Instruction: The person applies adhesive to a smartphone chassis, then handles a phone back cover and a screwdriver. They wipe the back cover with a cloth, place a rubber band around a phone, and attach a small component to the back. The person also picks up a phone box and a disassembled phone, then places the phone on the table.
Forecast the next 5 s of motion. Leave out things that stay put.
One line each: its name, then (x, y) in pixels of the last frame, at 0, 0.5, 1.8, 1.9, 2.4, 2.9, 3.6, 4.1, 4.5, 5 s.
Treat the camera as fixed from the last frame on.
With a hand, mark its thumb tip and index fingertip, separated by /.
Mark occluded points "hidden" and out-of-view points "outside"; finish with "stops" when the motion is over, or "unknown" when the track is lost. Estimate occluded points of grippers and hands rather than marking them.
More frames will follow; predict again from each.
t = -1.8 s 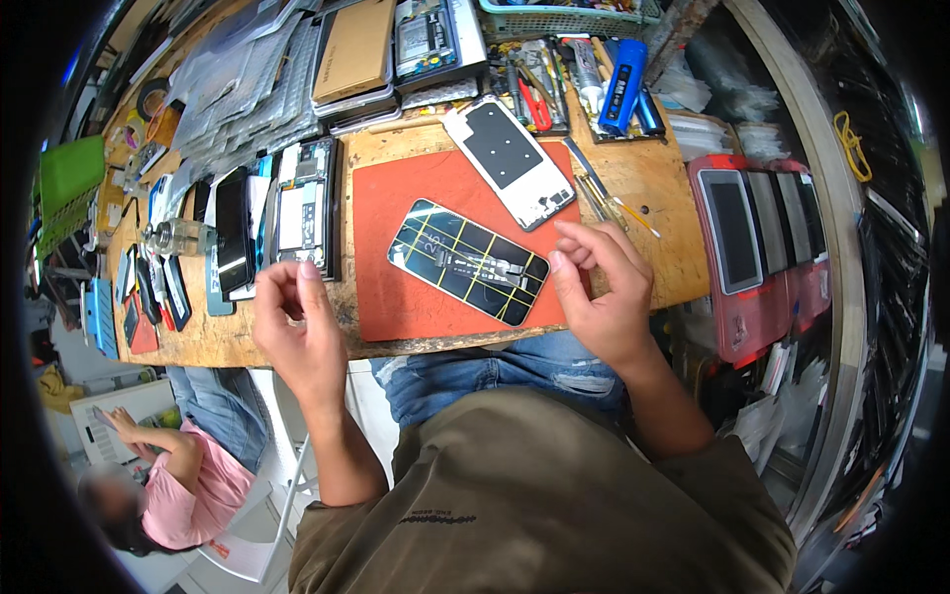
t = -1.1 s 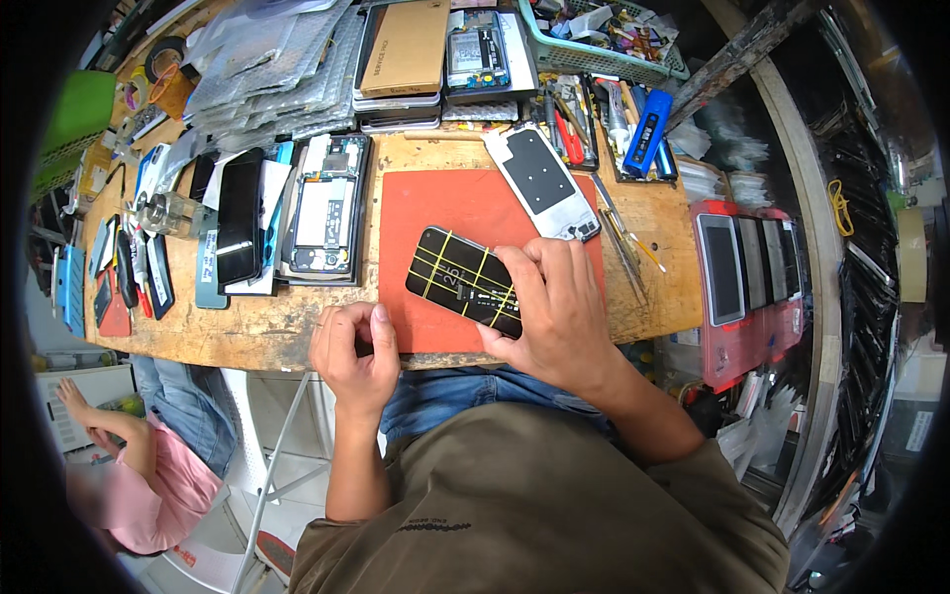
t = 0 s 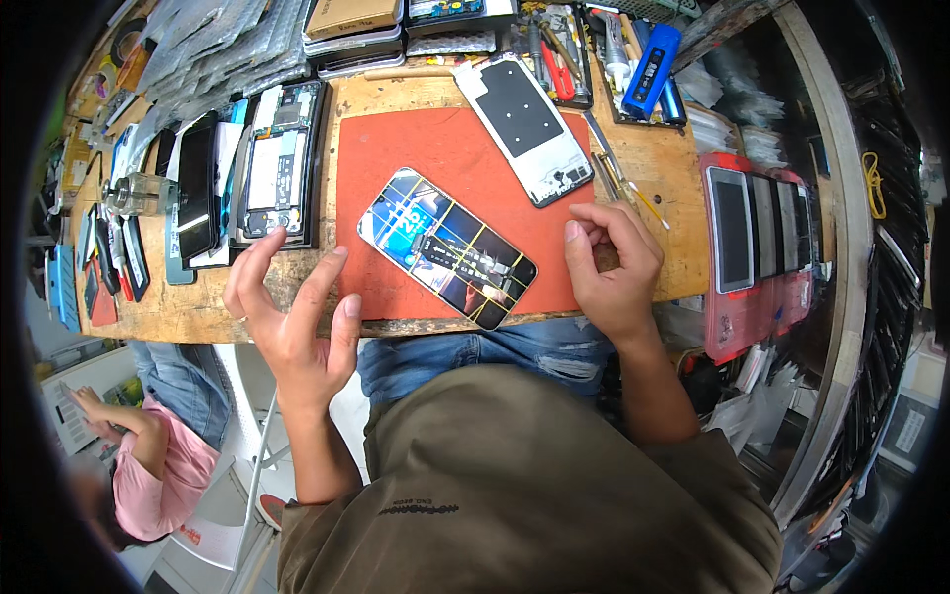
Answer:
black phone wrapped in yellow rubber bands: (447, 248) (447, 248) (447, 248) (447, 248) (447, 248) (445, 271) (344, 297) (86, 232) (96, 189) (91, 183)
left hand: (359, 299)/(341, 260) (409, 310)/(399, 274) (480, 357)/(455, 346) (506, 365)/(475, 342) (421, 340)/(411, 342) (472, 357)/(458, 300) (313, 368)/(328, 339) (83, 272)/(90, 259) (93, 184)/(95, 185) (80, 171)/(85, 168)
right hand: (573, 226)/(577, 211) (566, 234)/(570, 221) (558, 238)/(562, 224) (557, 239)/(563, 224) (531, 283)/(553, 223) (484, 340)/(509, 279) (395, 328)/(367, 317) (299, 357)/(272, 341) (298, 345)/(261, 331) (294, 346)/(261, 331)

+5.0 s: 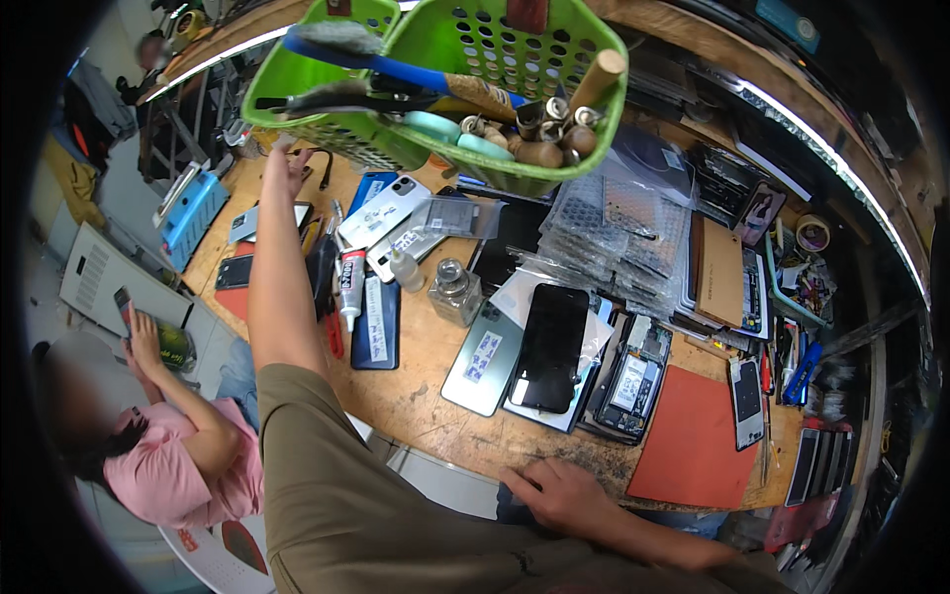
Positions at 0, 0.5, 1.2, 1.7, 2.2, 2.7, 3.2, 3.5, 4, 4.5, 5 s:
gold phone with handwritten label and black screen: (410, 241) (411, 238) (295, 184) (707, 441) (768, 366) (787, 356) (786, 352) (779, 349) (786, 373) (785, 375) (778, 376)
left hand: (291, 142)/(294, 143) (398, 259)/(385, 228) (301, 209)/(259, 177) (610, 441)/(647, 382) (705, 310)/(716, 318) (727, 355)/(727, 335) (719, 336)/(720, 331) (728, 352)/(723, 334) (736, 414)/(758, 398) (744, 385)/(749, 380) (742, 381)/(749, 377)
right hand: (530, 494)/(505, 472) (527, 488)/(508, 468) (514, 484)/(503, 468) (678, 439)/(661, 420) (730, 393)/(714, 382) (736, 387)/(726, 371) (743, 383)/(732, 368) (741, 382)/(733, 365) (779, 362)/(755, 341) (793, 359)/(770, 345) (786, 359)/(762, 341)

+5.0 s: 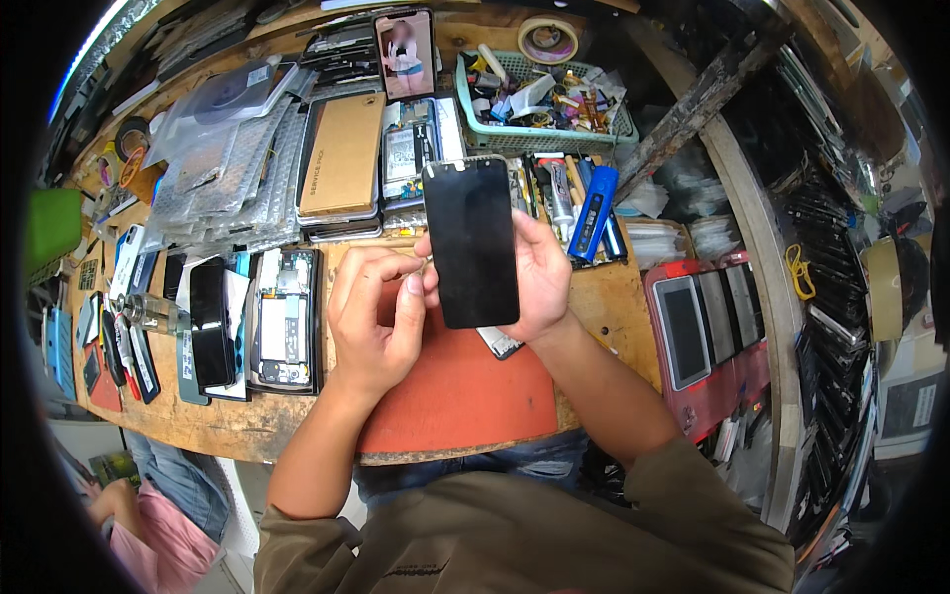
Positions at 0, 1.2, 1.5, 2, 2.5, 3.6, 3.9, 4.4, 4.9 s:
white phone back frame with black pad: (497, 340) (485, 288) (378, 318) (305, 313) (302, 306) (302, 306) (302, 306) hidden hidden
gold phone with handwritten label and black screen: (472, 244) (591, 177) (585, 179) (539, 197) (450, 259) (294, 392) (208, 589) hidden hidden
left hand: (413, 273)/(417, 264) (492, 324)/(539, 297) (372, 359)/(419, 282) (311, 384)/(317, 331) (207, 397)/(207, 394) (253, 428)/(258, 427) (286, 584)/(293, 585) unknown
right hand: (520, 208)/(440, 203) (640, 162)/(577, 133) (634, 166)/(572, 135) (586, 170)/(513, 164) (492, 216)/(413, 225) (315, 334)/(270, 360) (179, 563)/(201, 583) unknown

